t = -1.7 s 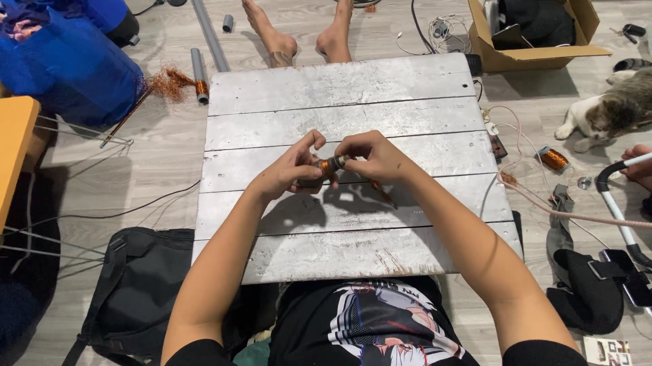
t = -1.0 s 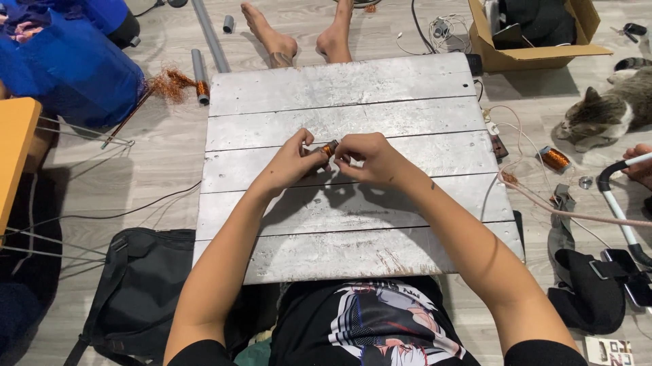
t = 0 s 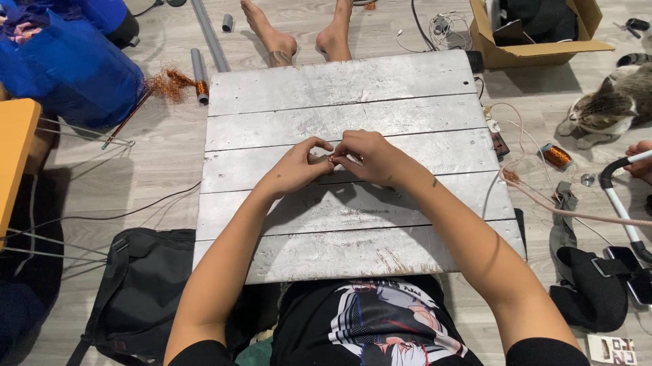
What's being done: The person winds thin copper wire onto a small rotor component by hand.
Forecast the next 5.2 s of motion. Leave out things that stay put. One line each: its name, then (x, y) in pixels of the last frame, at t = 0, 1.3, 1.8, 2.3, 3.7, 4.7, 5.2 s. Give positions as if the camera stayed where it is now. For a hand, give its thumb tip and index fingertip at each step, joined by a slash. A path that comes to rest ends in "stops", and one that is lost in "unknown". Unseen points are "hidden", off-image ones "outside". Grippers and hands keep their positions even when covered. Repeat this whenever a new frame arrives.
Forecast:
dark cylindrical rotor with copper winding: (325, 162) (306, 139) (299, 132) (273, 122) (227, 113) (178, 119) (176, 123)
thin rod wrapped with copper wire: hidden (344, 154) (357, 140) (365, 128) (391, 110) (414, 101) (422, 97)
left hand: (338, 165)/(330, 154) (304, 129)/(315, 131) (294, 123)/(306, 125) (265, 111)/(278, 113) (216, 102)/(227, 103) (165, 108)/(174, 110) (161, 112)/(169, 114)
right hand: (338, 159)/(341, 157) (342, 162)/(342, 136) (354, 143)/(348, 132) (363, 131)/(353, 119) (400, 112)/(386, 97) (421, 98)/(412, 96) (427, 100)/(425, 97)

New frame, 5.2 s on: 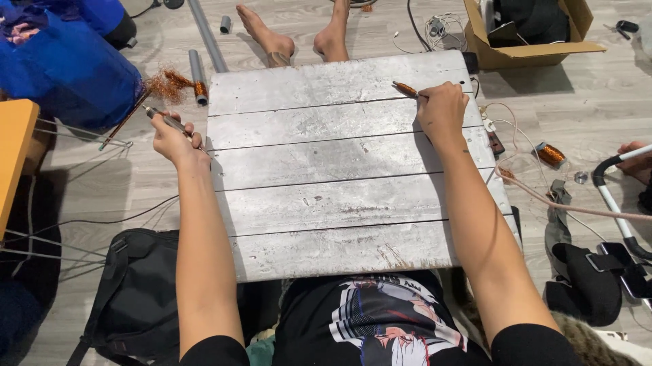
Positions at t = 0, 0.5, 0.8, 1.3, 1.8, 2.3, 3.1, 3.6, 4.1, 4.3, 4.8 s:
dark cylindrical rotor with copper winding: (171, 122) (226, 108) (292, 120) (315, 141) (318, 145) (336, 176) (316, 147) (331, 171) (312, 151) (326, 177) (312, 146)
thin rod wrapped with copper wire: (418, 95) (400, 107) (389, 113) (398, 127) stops
left hand: (156, 110)/(164, 113) (219, 95)/(227, 98) (299, 123)/(302, 125) (329, 146)/(322, 141) (327, 151)/(323, 144) (342, 186)/(330, 163) (315, 161)/(311, 143) (325, 178)/(320, 163) (310, 159)/(303, 136) (320, 181)/(317, 158) (313, 152)/(302, 135)
right hand: (423, 97)/(420, 95) (406, 110)/(403, 105) (380, 119)/(380, 109) (326, 159)/(332, 142) (334, 151)/(335, 151) (345, 152)/(346, 150) (335, 154)/(337, 157) (339, 154)/(339, 152) (332, 156)/(334, 157) (334, 159)/(334, 158) (333, 162)/(333, 161)

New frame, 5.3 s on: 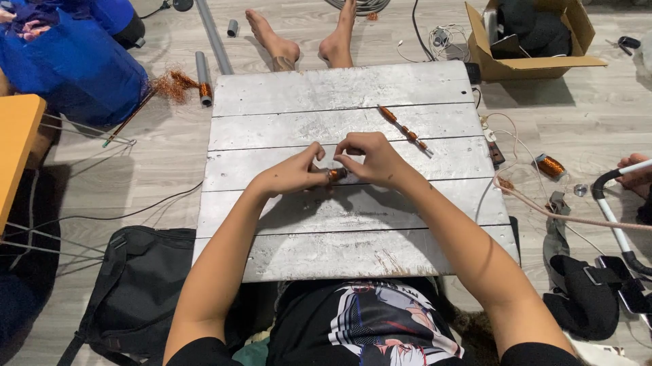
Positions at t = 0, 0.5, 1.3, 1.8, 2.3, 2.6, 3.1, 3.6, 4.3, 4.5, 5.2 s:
dark cylindrical rotor with copper winding: (330, 175) (317, 148) (318, 159) (313, 154) (327, 181) (319, 160) (316, 147) (326, 176) (318, 154) (319, 150) (322, 146)
thin rod wrapped with copper wire: (404, 131) (404, 131) (404, 131) (404, 131) (381, 137) (362, 134) (361, 130) (361, 130) hidden hidden hidden
left hand: (327, 178)/(321, 161) (316, 154)/(306, 133) (320, 158)/(311, 145) (314, 157)/(307, 135) (331, 187)/(324, 167) (324, 161)/(314, 146) (313, 151)/(306, 130) (323, 180)/(321, 155) (330, 147)/(325, 145) (330, 147)/(327, 155) (326, 140)/(329, 150)

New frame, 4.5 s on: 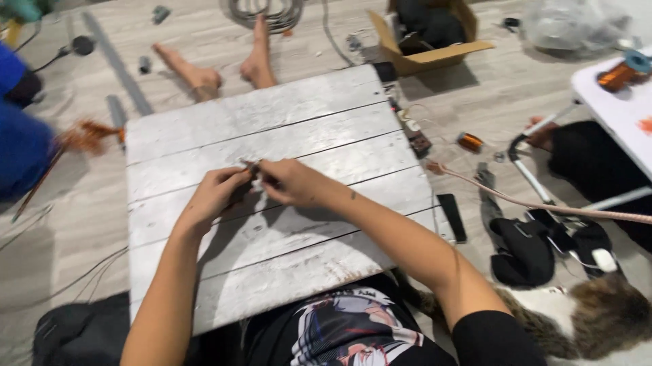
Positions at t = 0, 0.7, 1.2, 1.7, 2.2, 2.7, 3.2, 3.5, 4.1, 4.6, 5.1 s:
dark cylindrical rotor with copper winding: (240, 180) (243, 174) (245, 174) (244, 176) (248, 199) (237, 181) (249, 198) (261, 196) (239, 167) (262, 201) (234, 173)
thin rod wrapped with copper wire: hidden hidden hidden (247, 161) (254, 189) (262, 217) (278, 227) (282, 210) (301, 211) (309, 193) (317, 175)
left hand: (250, 175)/(251, 183) (246, 168)/(253, 177) (247, 167)/(253, 174) (247, 177)/(251, 176) (264, 206)/(258, 206) (247, 183)/(249, 190) (254, 206)/(252, 214) (267, 204)/(253, 213) (247, 187)/(234, 171) (261, 216)/(257, 208) (245, 188)/(235, 175)
right hand: (265, 186)/(267, 181) (271, 183)/(272, 182) (272, 183)/(273, 181) (267, 180)/(268, 178) (261, 200)/(262, 196) (262, 191)/(267, 190) (265, 194)/(264, 195) (268, 181)/(267, 178) (263, 180)/(263, 182) (264, 172)/(263, 172) (262, 188)/(262, 186)

